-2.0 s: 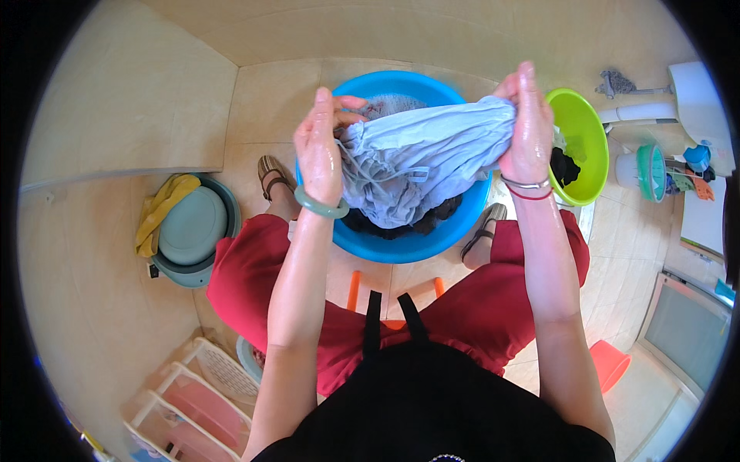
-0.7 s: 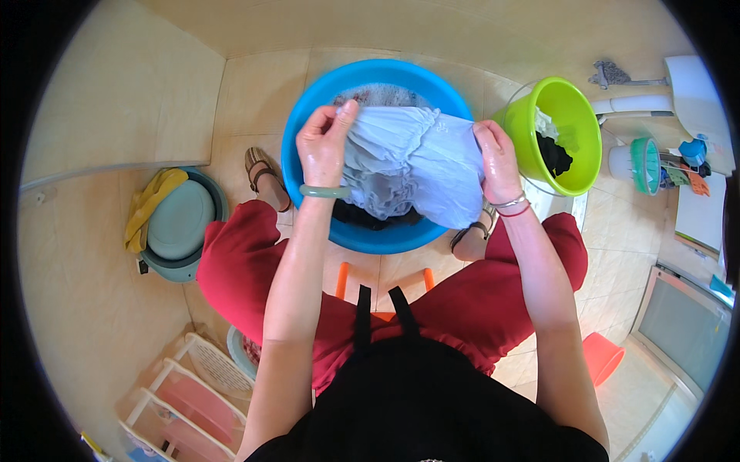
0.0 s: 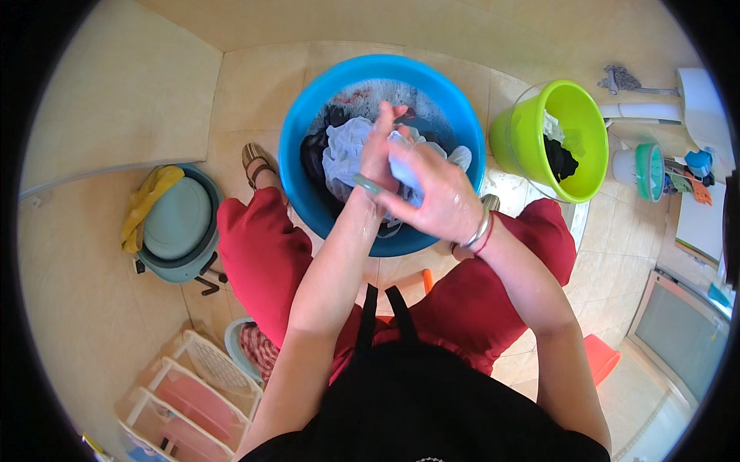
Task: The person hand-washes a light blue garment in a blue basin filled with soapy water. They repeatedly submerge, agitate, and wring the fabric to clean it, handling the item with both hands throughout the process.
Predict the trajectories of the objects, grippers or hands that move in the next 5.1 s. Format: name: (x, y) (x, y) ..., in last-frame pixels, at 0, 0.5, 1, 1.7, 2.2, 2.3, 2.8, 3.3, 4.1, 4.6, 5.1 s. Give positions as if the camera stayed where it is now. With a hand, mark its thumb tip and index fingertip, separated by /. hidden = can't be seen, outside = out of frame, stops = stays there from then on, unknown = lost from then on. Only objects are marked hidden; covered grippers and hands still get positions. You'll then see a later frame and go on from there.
light blue skirt: (387, 159) (375, 161) (372, 162) (359, 166) (406, 178) (412, 182) (427, 163) (402, 170) (390, 178) (386, 177) (383, 175)
left hand: (382, 108)/(408, 115) (387, 132)/(391, 152) (384, 134)/(393, 150) (387, 135)/(391, 148) (353, 117)/(380, 120) (377, 118)/(395, 117) (363, 118)/(363, 120) (375, 119)/(391, 114) (402, 145)/(423, 147) (397, 148)/(415, 148) (399, 146)/(412, 151)
right hand: (394, 189)/(398, 152) (384, 170)/(389, 172) (385, 161)/(395, 168) (402, 148)/(403, 143) (435, 156)/(435, 131) (429, 161)/(434, 140) (490, 142)/(485, 121) (416, 170)/(406, 135) (409, 127)/(412, 138) (413, 129)/(418, 139) (411, 129)/(418, 146)

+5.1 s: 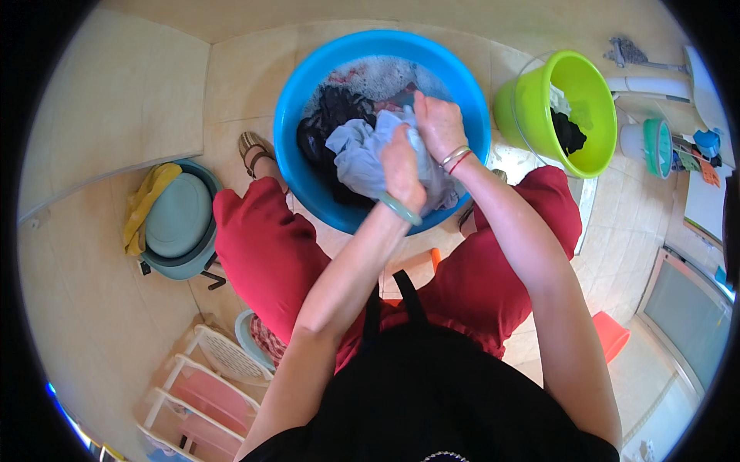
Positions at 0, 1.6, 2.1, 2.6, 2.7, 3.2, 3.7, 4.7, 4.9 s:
light blue skirt: (379, 157) (422, 102) (434, 103) (425, 112) (410, 135) (391, 138) (425, 146) (444, 122) (433, 134)
left hand: (393, 125)/(408, 130) (286, 66)/(283, 59) (416, 124)/(412, 123) (398, 141)/(419, 157) (370, 126)/(415, 145) (368, 120)/(418, 117) (373, 197)/(376, 188) (363, 99)/(372, 98) (276, 123)/(288, 124)
right hand: (405, 107)/(414, 124) (560, 39)/(545, 30) (562, 58)/(544, 47) (563, 44)/(548, 34) (515, 106)/(507, 99) (443, 132)/(438, 135) (544, 92)/(523, 75) (615, 38)/(576, 11) (655, 55)/(629, 32)

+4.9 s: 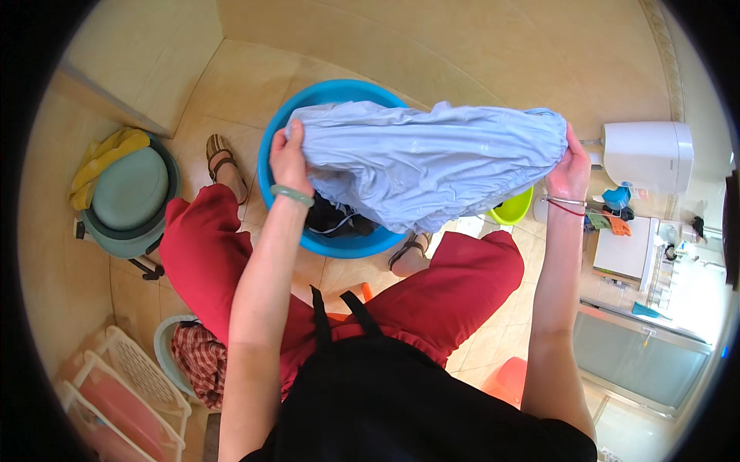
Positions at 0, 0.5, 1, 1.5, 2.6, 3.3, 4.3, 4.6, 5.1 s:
light blue skirt: (422, 159) (458, 170) (443, 172) (434, 177) (402, 171) (376, 189) (420, 183) stops
left hand: (296, 121)/(302, 127) (323, 161)/(312, 171) (401, 164)/(399, 165) (308, 149)/(310, 148) (358, 145)/(358, 144) (348, 160)/(378, 156) (399, 203)/(399, 192) (403, 218)/(411, 209) (399, 189)/(390, 163)
right hand: (569, 126)/(554, 115) (593, 128)/(581, 120) (582, 118)/(565, 109) (579, 138)/(569, 135) (504, 145)/(497, 145) (414, 192)/(406, 198) (516, 157)/(502, 143) (512, 160)/(497, 146) (505, 160)/(485, 150)

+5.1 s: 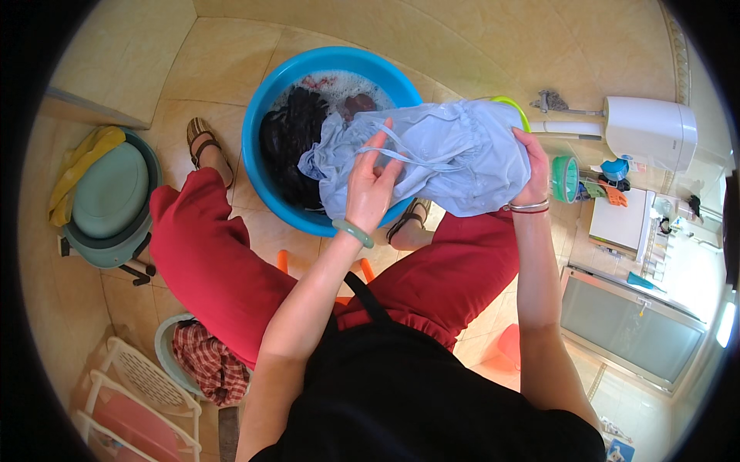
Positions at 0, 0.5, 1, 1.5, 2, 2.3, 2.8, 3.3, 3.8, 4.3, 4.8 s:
light blue skirt: (425, 156) (433, 152) (425, 153) (436, 161) (378, 185) (360, 176) (477, 184) (515, 109) (630, 79) (627, 85) (666, 121)
left hand: (404, 162)/(393, 134) (375, 115)/(376, 114) (450, 218)/(463, 208) (391, 221)/(378, 225) (343, 145)/(356, 113) (368, 108)/(379, 90) (566, 125)/(546, 136) outside unknown
right hand: (518, 131)/(495, 120) (538, 137)/(522, 117) (542, 133)/(529, 115) (538, 153)/(524, 127) (351, 271)/(364, 220) (363, 225)/(361, 233) (477, 209)/(457, 164) (637, 140)/(631, 138) unknown

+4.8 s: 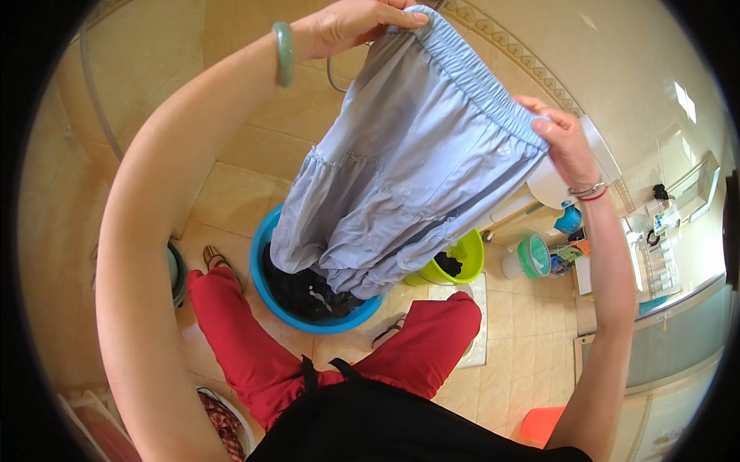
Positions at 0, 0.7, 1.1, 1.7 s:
light blue skirt: (399, 167) (397, 189) (415, 198) (418, 177)
left hand: (423, 22)/(425, 28) (402, 136)/(389, 135) (411, 127)/(392, 123) (345, 75)/(360, 55)
right hand: (536, 118)/(525, 128) (546, 108)/(531, 89) (559, 149)/(539, 128) (591, 155)/(573, 134)

